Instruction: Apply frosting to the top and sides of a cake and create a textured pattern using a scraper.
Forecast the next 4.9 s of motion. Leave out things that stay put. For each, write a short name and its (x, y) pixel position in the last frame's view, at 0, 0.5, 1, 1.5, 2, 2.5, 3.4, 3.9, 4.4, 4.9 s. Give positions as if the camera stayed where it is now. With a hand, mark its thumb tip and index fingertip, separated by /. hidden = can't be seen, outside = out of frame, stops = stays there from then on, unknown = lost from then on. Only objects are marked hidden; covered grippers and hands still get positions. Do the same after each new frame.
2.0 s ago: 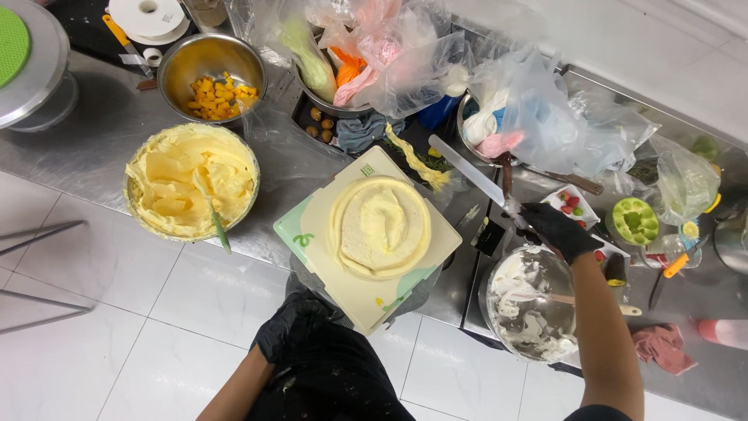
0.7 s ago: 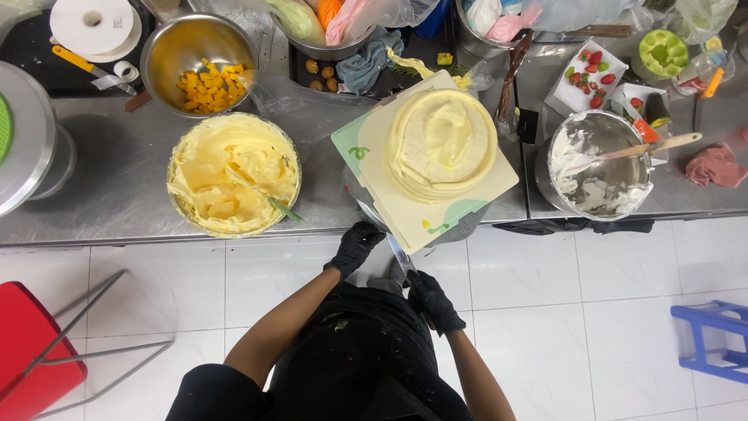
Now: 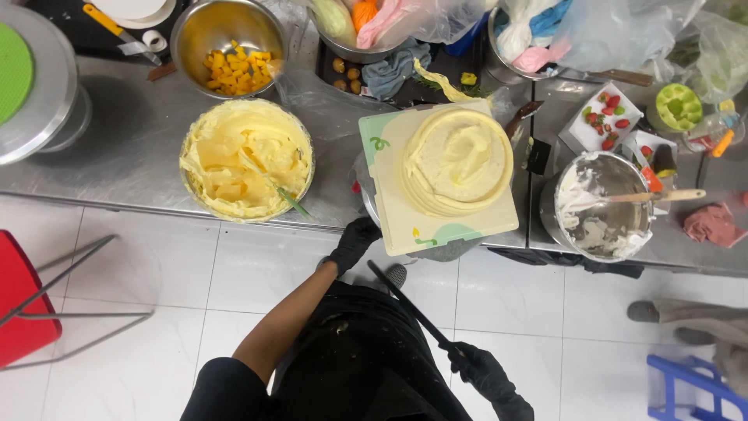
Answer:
long metal icing spatula with wooden handle: (428, 324) (402, 264) (472, 256) (526, 223) (521, 227) (531, 226) (536, 203) (542, 216) (551, 206) (557, 200)
round yellow frosted cake on square board: (452, 166) (463, 175) (463, 175) (458, 178) (453, 184) (449, 179) (458, 180) (452, 184) (450, 182) (451, 178)
metal cake turntable: (432, 192) (449, 193) (449, 193) (443, 198) (438, 197) stops
left hand: (379, 232)/(379, 224) (388, 305)/(395, 279) (425, 279)/(426, 257) (371, 228)/(390, 218) (358, 208)/(387, 212) (347, 199)/(381, 203) (356, 198)/(384, 200) (351, 199)/(385, 200) (359, 202)/(388, 204) (367, 210)/(393, 213)
right hand: (453, 357)/(445, 347) (437, 331)/(432, 309) (516, 320)/(499, 302) (556, 262)/(559, 245) (559, 266)/(557, 247) (566, 260)/(562, 241) (560, 245)/(562, 238) (556, 262)/(562, 242) (567, 247)/(569, 224) (580, 239)/(575, 212)

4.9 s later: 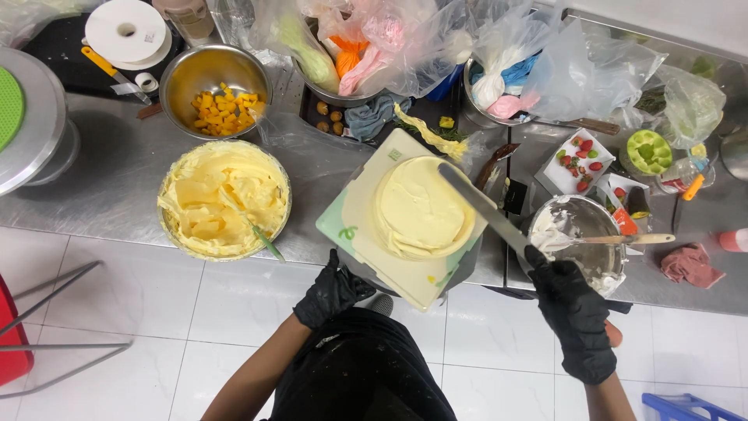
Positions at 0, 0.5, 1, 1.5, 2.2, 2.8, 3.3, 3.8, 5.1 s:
long metal icing spatula with wooden handle: (512, 236) (472, 243) (493, 243) (505, 245) (503, 230) (501, 230) (514, 255) (493, 242) (467, 256)
left hand: (333, 242)/(363, 245) (331, 234)/(352, 231) (331, 231)/(363, 236) (313, 224)/(349, 226) (324, 229)/(360, 232) (310, 221)/(350, 223) (324, 227)/(358, 230) (383, 283)/(366, 239) (326, 233)/(354, 237)
right hand: (535, 276)/(529, 250) (502, 280)/(503, 270) (511, 287)/(517, 285) (523, 284)/(525, 264) (518, 268)/(516, 249) (520, 270)/(518, 250) (531, 294)/(535, 273) (517, 283)/(519, 269) (499, 286)/(491, 266)

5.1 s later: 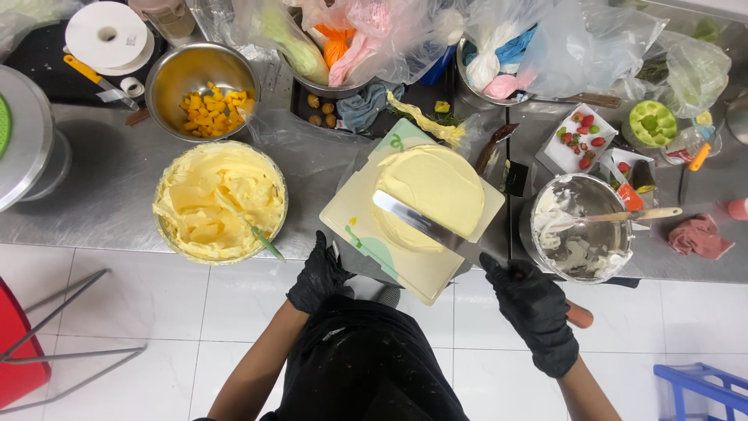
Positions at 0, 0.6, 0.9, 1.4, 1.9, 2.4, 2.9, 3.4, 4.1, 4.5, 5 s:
long metal icing spatula with wooden handle: (464, 248) (502, 218) (468, 251) (441, 204) (394, 202) (403, 211) (398, 211) (402, 219) stops
round yellow frosted cake on square board: (425, 201) (424, 199) (423, 203) (435, 203) (418, 203) (429, 196) (427, 196) (430, 196) (439, 190) (430, 198) (425, 195)
left hand: (321, 232)/(350, 234) (363, 262)/(360, 235) (330, 241)/(341, 223) (324, 232)/(353, 228) (323, 228)/(345, 220) (311, 215)/(348, 207) (325, 224)/(354, 209) (306, 210)/(340, 211) (346, 227)/(361, 217) (309, 216)/(346, 204) (306, 212)/(337, 214)
right hand: (497, 276)/(488, 257) (517, 269)/(518, 249) (508, 284)/(503, 265) (477, 221)/(466, 199) (379, 231)/(382, 215) (398, 239)/(397, 224) (401, 227)/(402, 221) (404, 236)/(408, 227) (413, 228)/(407, 217) (397, 250)/(394, 241) (403, 261)/(402, 242)

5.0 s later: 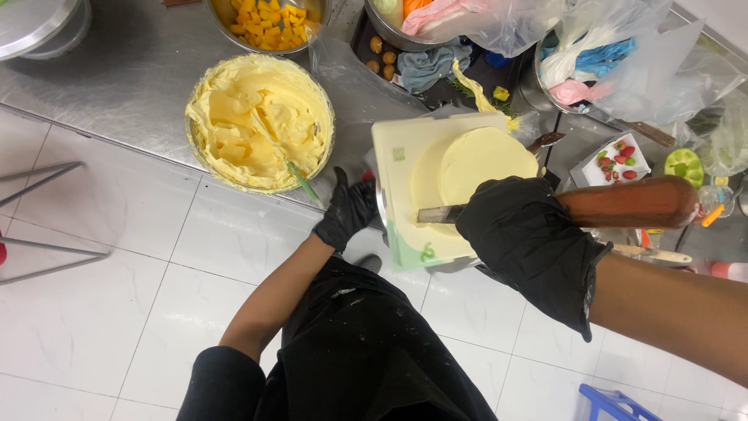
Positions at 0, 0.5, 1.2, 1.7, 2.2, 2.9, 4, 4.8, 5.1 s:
long metal icing spatula with wooden handle: (497, 212) (505, 216) (499, 220) (503, 215) (505, 220) (559, 221) (498, 247) (535, 244) (523, 234)
round yellow frosted cake on square board: (470, 184) (472, 182) (470, 188) (472, 181) (475, 190) (465, 186) (460, 195) (448, 196) (450, 194)
metal cake turntable: (446, 198) (449, 197) (447, 199) (447, 197) (449, 201) (440, 200) (435, 204) (427, 205) (428, 205)
left hand: (338, 166)/(374, 178) (336, 171)/(375, 171) (346, 167)/(385, 169) (349, 178)/(385, 178) (339, 172)/(371, 171) (381, 227)/(380, 205) (342, 178)/(379, 194) (333, 182)/(373, 194) (331, 178)/(373, 194)
right hand: (481, 251)/(488, 231) (495, 244)/(504, 232) (503, 231)/(514, 233) (501, 247)/(505, 234) (505, 237)/(514, 235) (584, 262)/(588, 258) (517, 285)/(524, 277) (544, 280)/(546, 280) (531, 268)/(534, 249)

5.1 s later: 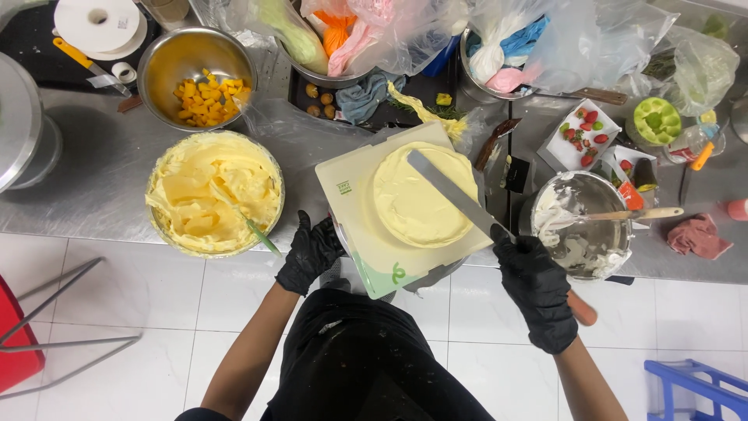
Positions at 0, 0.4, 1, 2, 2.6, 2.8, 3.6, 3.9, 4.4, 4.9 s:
long metal icing spatula with wooden handle: (485, 222) (514, 214) (505, 204) (496, 223) (489, 224) (502, 221) (487, 215) (507, 198) (481, 240) (476, 223)
left hand: (305, 212)/(348, 217) (310, 219)/(351, 221) (299, 212)/(348, 211) (305, 214)/(344, 217) (299, 212)/(343, 215) (298, 216)/(337, 212) (302, 218)/(340, 221) (307, 219)/(347, 217) (300, 212)/(339, 215) (332, 225)/(359, 227)
right hand: (501, 254)/(498, 234) (521, 242)/(521, 230) (522, 236)/(519, 216) (519, 258)/(515, 242) (509, 256)/(504, 238) (521, 259)/(518, 246) (508, 248)/(508, 242) (522, 238)/(518, 215) (503, 266)/(502, 251) (498, 247)/(485, 225)

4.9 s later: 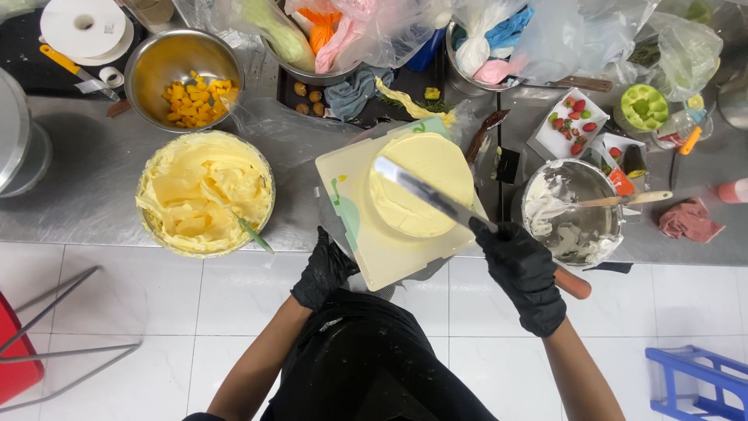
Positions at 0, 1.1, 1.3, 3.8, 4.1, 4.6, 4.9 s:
long metal icing spatula with wooden handle: (467, 219) (477, 210) (456, 227) (375, 270) (265, 240) (302, 271) (317, 282)
green-handled spatula: (243, 223) (243, 223) (243, 223) (243, 223) (231, 245) (202, 255) (202, 255)
left hand: (327, 227)/(354, 228) (314, 223)/(349, 220) (304, 214)/(339, 209) (342, 258)/(344, 242) (259, 258)/(277, 247) (261, 264)/(261, 247) (264, 264)/(263, 246)
right hand: (490, 241)/(476, 220) (495, 242)/(491, 222) (480, 256)/(474, 233) (409, 302)/(392, 275) (284, 278)/(272, 257) (327, 303)/(310, 276) (329, 301)/(315, 277)

